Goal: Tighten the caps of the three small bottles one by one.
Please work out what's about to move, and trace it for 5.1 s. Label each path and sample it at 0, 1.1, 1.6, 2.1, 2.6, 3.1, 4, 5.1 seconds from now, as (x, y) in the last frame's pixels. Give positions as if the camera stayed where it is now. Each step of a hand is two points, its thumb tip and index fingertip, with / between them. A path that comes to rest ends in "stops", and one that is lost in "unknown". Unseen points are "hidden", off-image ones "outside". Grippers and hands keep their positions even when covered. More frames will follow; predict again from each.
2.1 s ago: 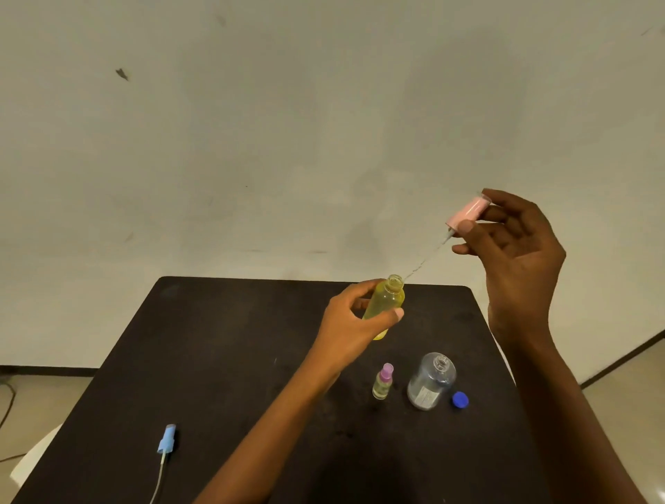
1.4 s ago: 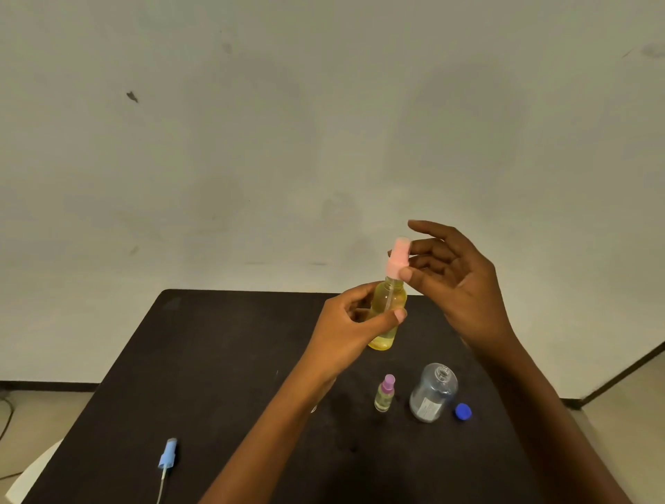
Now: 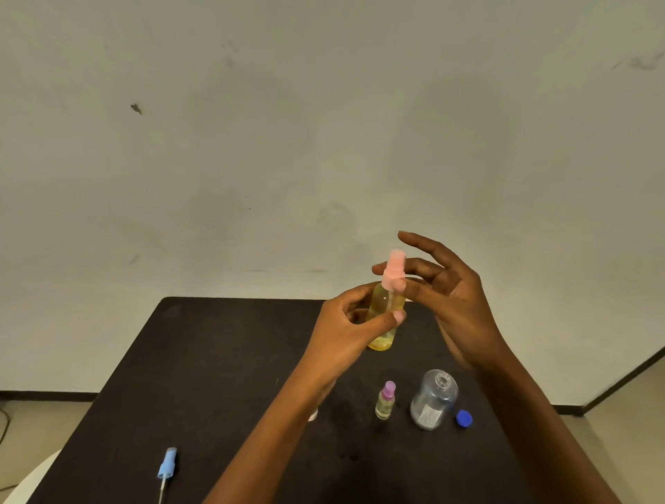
small bottle of yellow liquid: (386, 317) (383, 314) (381, 313) (382, 314) (383, 314) (386, 316) (382, 317) (379, 335)
left hand: (407, 305)/(402, 280) (403, 302)/(396, 277) (398, 299)/(390, 271) (399, 298)/(389, 271) (400, 299)/(393, 274) (404, 304)/(398, 279) (400, 305)/(398, 285) (391, 329)/(399, 303)
right hand: (394, 282)/(398, 234) (389, 276)/(397, 230) (379, 275)/(396, 226) (376, 280)/(394, 231) (382, 279)/(393, 235) (383, 274)/(395, 223) (372, 280)/(383, 247) (368, 293)/(372, 292)

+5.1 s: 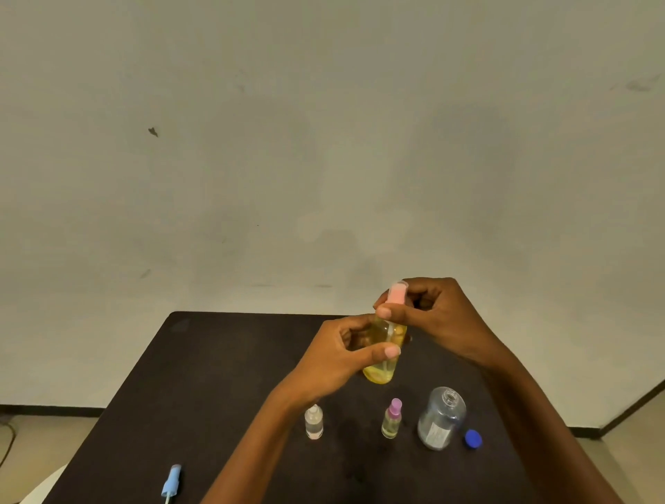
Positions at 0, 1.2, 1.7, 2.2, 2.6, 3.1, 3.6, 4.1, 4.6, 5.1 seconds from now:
small bottle of yellow liquid: (383, 350) (376, 352) (358, 413) (349, 423) stops
pink spray cap with tube: (396, 298) (380, 302) (354, 386) (352, 408) stops
light blue spray cap with tube: (171, 481) (171, 481) (171, 481) (206, 459) (228, 445) (250, 431) (284, 408) (333, 387) (357, 381) (364, 382)
left hand: (396, 344)/(403, 319) (387, 344)/(390, 325) (296, 411)/(288, 386) (194, 481)/(184, 462) (192, 465)/(196, 457) (267, 434)/(260, 411) (298, 412)/(291, 388) (343, 394)/(331, 350) (319, 444)/(310, 391) (324, 429)/(319, 408)
right hand: (372, 309)/(377, 308) (368, 315)/(369, 315) (349, 394)/(358, 393) (357, 408)/(356, 399) (360, 404)/(359, 396) (355, 402)/(356, 399) (356, 375)/(362, 360) (336, 392)/(335, 385) (363, 384)/(362, 374) (370, 386)/(367, 379)

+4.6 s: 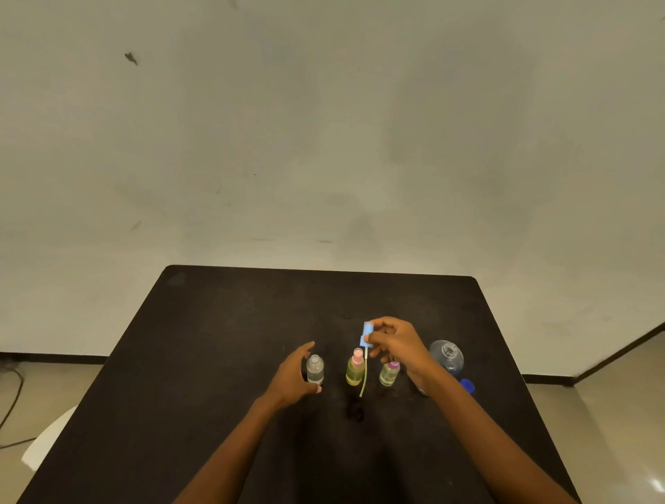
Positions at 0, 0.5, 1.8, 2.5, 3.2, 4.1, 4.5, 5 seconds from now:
light blue spray cap with tube: (367, 335) (375, 336) (390, 269) (387, 275) (384, 273) (389, 276) stops
small clear bottle: (315, 370) (315, 369) (363, 301) (370, 305) (372, 308) (378, 316) stops
left hand: (321, 391)/(311, 343) (325, 378)/(320, 359) (383, 303)/(372, 277) (388, 301)/(378, 277) (390, 302)/(379, 276) (395, 310)/(383, 284) stops
right hand: (366, 337)/(365, 328) (374, 340)/(371, 333) (379, 270)/(387, 234) (376, 275)/(387, 234) (374, 281)/(391, 226) (375, 295)/(401, 232) (385, 287)/(402, 233) (389, 289)/(394, 241)

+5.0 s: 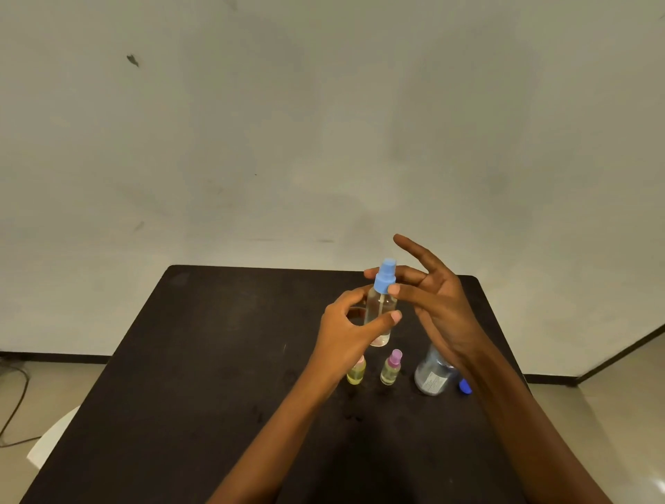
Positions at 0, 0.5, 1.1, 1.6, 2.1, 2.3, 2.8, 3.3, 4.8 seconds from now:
light blue spray cap with tube: (386, 276) (384, 275) (383, 276) (383, 275) (394, 292) (390, 292) (385, 291) (380, 292) (314, 352)
small clear bottle: (379, 317) (379, 315) (379, 315) (381, 317) (381, 341) (381, 339) (376, 333) (371, 332) (315, 368)
left hand: (397, 309)/(387, 283) (396, 308)/(388, 283) (396, 309)/(385, 283) (398, 310)/(395, 293) (391, 343)/(401, 321) (394, 342)/(402, 317) (391, 333)/(396, 303) (383, 333)/(385, 302) (351, 390)/(341, 365)
right hand: (387, 287)/(393, 239) (386, 285)/(391, 238) (386, 286)/(392, 238) (379, 281)/(398, 239) (368, 306)/(382, 315) (365, 304)/(383, 312) (368, 296)/(376, 305) (364, 297)/(374, 308) (355, 355)/(355, 355)

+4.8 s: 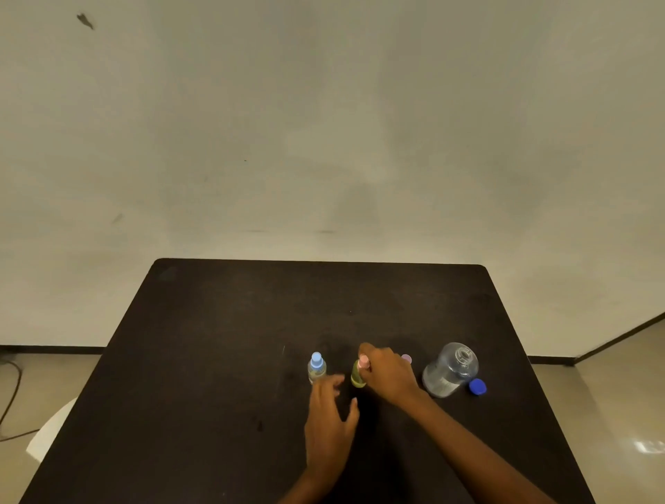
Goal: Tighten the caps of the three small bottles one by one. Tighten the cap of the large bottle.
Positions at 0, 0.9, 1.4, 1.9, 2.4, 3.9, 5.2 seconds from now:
dark blue screw cap: (477, 387) (477, 387) (477, 387) (477, 387) (477, 387) (471, 388) (465, 351)
left hand: (357, 402)/(346, 376) (383, 388)/(350, 342) (412, 380)/(396, 354) (399, 373)/(404, 362) (421, 378)/(394, 344) (477, 379)/(450, 339) (474, 376)/(452, 342)
right hand: (361, 363)/(361, 363) (369, 364)/(364, 329) (400, 363)/(394, 359) (401, 363)/(402, 362) (405, 355)/(404, 335) (470, 395)/(462, 371) (466, 359)/(465, 338)

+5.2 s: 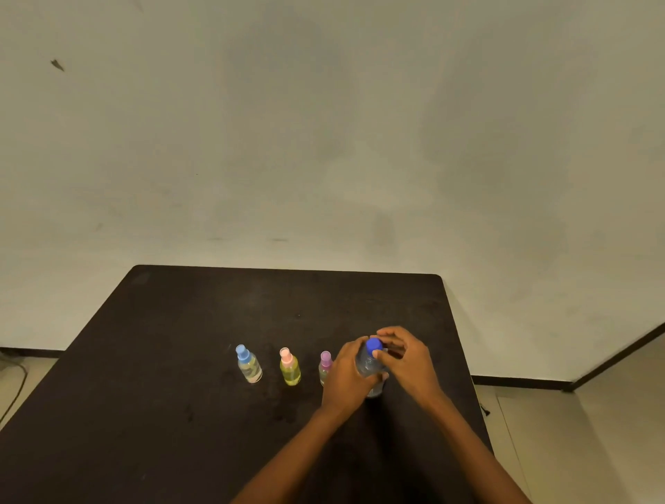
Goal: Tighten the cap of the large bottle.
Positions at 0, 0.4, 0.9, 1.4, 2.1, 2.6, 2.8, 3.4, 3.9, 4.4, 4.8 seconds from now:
left hand: (383, 370)/(368, 338) (382, 370)/(367, 337) (388, 373)/(372, 346) (390, 377)/(385, 344) (387, 380)/(385, 349) unknown
right hand: (374, 352)/(377, 333) (374, 356)/(377, 329) (371, 348)/(363, 335) (362, 342)/(376, 331) (365, 344)/(375, 332) (370, 343)/(374, 334) (367, 341)/(379, 337) (367, 341)/(372, 332) (369, 346)/(363, 331) (362, 342)/(374, 331) (370, 344)/(367, 332)

